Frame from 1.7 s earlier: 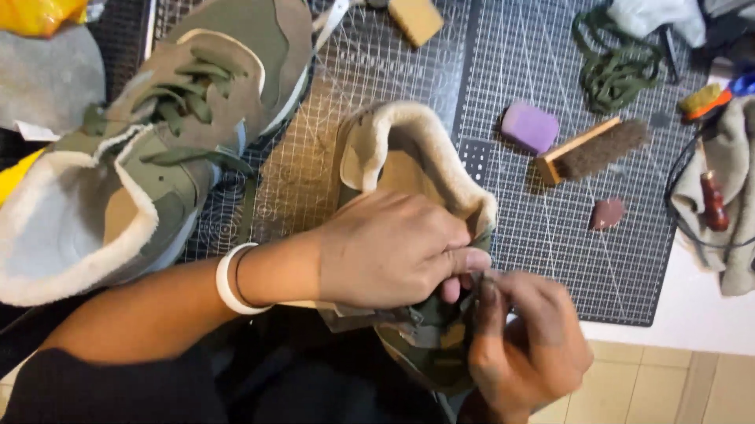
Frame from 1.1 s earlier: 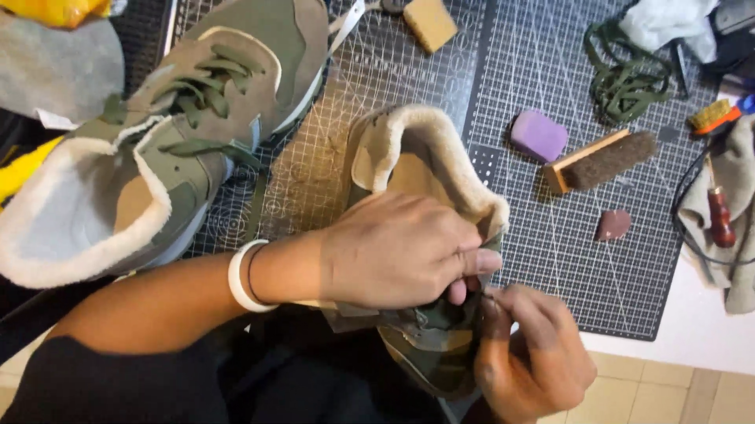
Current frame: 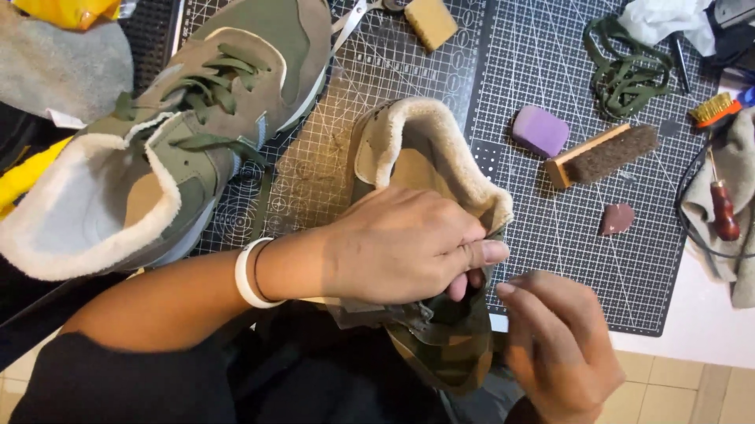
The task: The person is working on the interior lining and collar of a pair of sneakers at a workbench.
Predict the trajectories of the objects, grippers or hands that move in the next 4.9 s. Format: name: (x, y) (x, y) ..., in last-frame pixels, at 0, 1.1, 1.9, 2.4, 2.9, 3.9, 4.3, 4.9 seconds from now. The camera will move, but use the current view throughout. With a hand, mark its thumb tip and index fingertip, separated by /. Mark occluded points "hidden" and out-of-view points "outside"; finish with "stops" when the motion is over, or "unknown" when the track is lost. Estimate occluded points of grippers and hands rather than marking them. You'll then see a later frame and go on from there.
unlaced olive green sneaker: (432, 221) (423, 215) (414, 215) (412, 218) (417, 217) (436, 220) stops
left hand: (507, 248)/(453, 293) (498, 247)/(442, 277) (492, 247)/(433, 275) (487, 248)/(432, 277) (491, 249)/(432, 275) (505, 249)/(443, 276) (512, 236)/(444, 260) (507, 223)/(465, 244)
right hand: (515, 295)/(507, 288) (483, 288)/(494, 293) (466, 312)/(470, 313) (468, 300)/(483, 297) (461, 314)/(471, 317) (536, 253)/(540, 248) (485, 288)/(510, 278) (539, 245)/(544, 242)

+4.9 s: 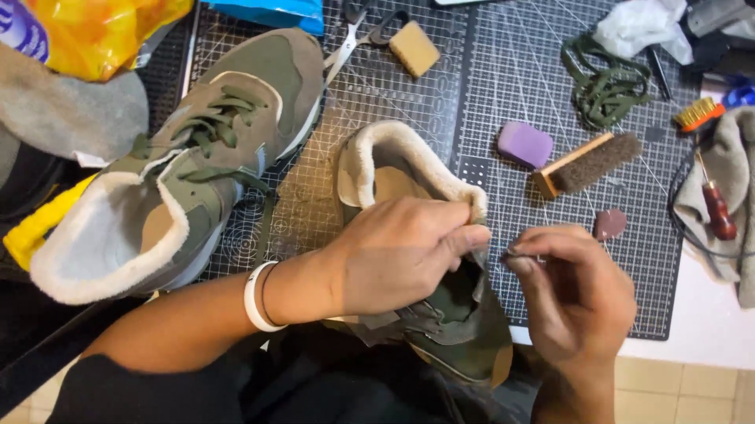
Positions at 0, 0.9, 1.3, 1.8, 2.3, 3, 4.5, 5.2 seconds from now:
small folded sandpaper piece: (507, 256) (480, 258) (480, 253) (479, 258) (480, 267) (483, 274) (478, 265) (474, 271)
left hand: (484, 235)/(449, 256) (450, 234)/(456, 256) (453, 236)/(452, 260) (466, 237)/(453, 267) (449, 236)/(465, 255) (479, 235)/(442, 263) (484, 248)/(434, 271) (479, 249)/(434, 276)
right hand: (518, 254)/(524, 251) (486, 260)/(489, 263) (489, 247)/(492, 252) (488, 254)/(492, 255) (483, 264)/(488, 263) (489, 274)/(493, 272) (480, 268)/(484, 269) (479, 269)/(484, 272)

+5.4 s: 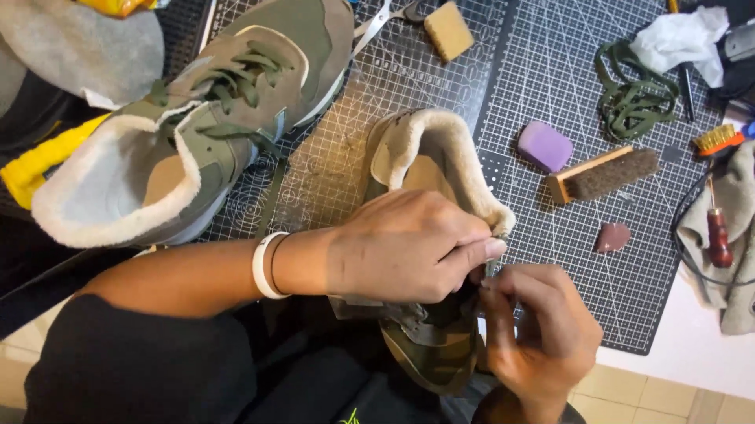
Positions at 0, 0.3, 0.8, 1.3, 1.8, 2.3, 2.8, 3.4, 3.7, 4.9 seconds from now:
unlaced olive green sneaker: (434, 233) (435, 237) (443, 232) (446, 233) (455, 260) (465, 286) (383, 297) (392, 309) (487, 303) (453, 265)
small folded sandpaper piece: (486, 283) (488, 284) (494, 269) (497, 274) (547, 330) (581, 329) (590, 337) (590, 328) (596, 340) (736, 303)
left hand: (497, 249)/(443, 266) (497, 246)/(443, 271) (502, 247)/(458, 267) (499, 244)/(461, 265) (514, 259)/(464, 284) (499, 288)/(452, 286) (337, 263)/(346, 256) (375, 266)/(344, 265) (508, 269)/(437, 233) (435, 235)/(452, 208)
right hand: (490, 278)/(495, 284) (501, 281)/(497, 289) (504, 270)/(502, 271) (505, 276)/(504, 273) (551, 324)/(552, 324) (586, 328)/(589, 326) (598, 341)/(606, 344) (577, 326)/(600, 331) (602, 342)/(604, 348) (729, 305)/(745, 302)

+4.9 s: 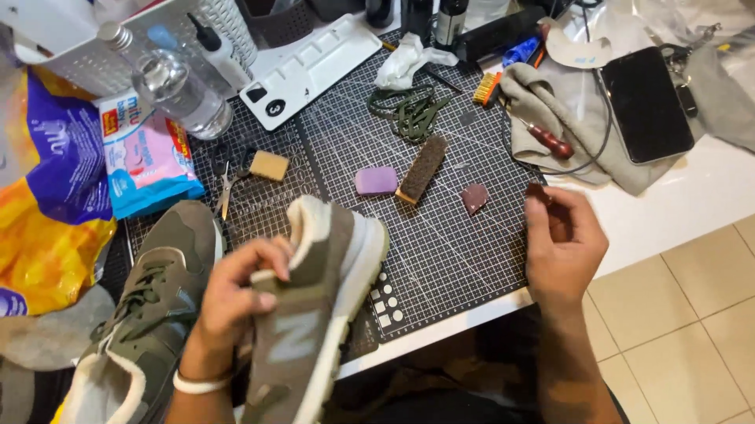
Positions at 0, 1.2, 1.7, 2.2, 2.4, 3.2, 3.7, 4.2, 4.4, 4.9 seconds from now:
unlaced olive green sneaker: (313, 312) (319, 260) (327, 238) (278, 233) (234, 236) (224, 263) (221, 300) (269, 318) (278, 331) (293, 345)
small folded sandpaper piece: (537, 192) hidden hidden hidden hidden hidden hidden hidden (508, 173) (508, 173)
maroon sandpaper scrap with cream backing: (474, 198) hidden outside hidden hidden hidden hidden (522, 198) (514, 215) (514, 215)
small folded sandpaper piece: hidden hidden hidden hidden hidden hidden outside (444, 39) (465, 102) (517, 251)
left hand: (276, 304)/(289, 278) (264, 273)/(270, 266) (273, 264)/(276, 268) (226, 281)/(252, 263) (196, 274)/(229, 252) (195, 279)/(210, 262) (198, 288)/(215, 270) (249, 272)/(248, 266) (272, 284)/(265, 258) (304, 310)/(307, 274)
right hand: (534, 197)/(542, 187) (526, 53)/(578, 29) outside outside outside outside outside (529, 115)/(491, 119) (522, 135)/(540, 119) (522, 256)/(529, 233)

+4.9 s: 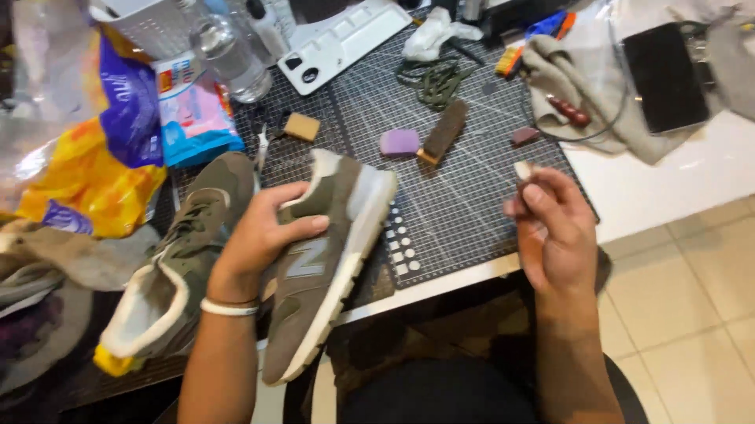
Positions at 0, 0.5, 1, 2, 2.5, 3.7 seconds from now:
unlaced olive green sneaker: (321, 257) (401, 307) (423, 280) (370, 295) (373, 301) (398, 308)
small folded sandpaper piece: (526, 188) (507, 247) (475, 211) (402, 254) (407, 236) (451, 218)
left hand: (333, 224)/(335, 199) (415, 268)/(399, 277) (428, 244)/(433, 247) (380, 252)/(394, 243) (382, 259)/(395, 248) (396, 275)/(409, 260)
right hand: (531, 192)/(538, 171) (507, 247)/(513, 244) (495, 219)/(479, 218) (414, 291)/(399, 272) (421, 268)/(403, 234) (459, 223)/(445, 215)

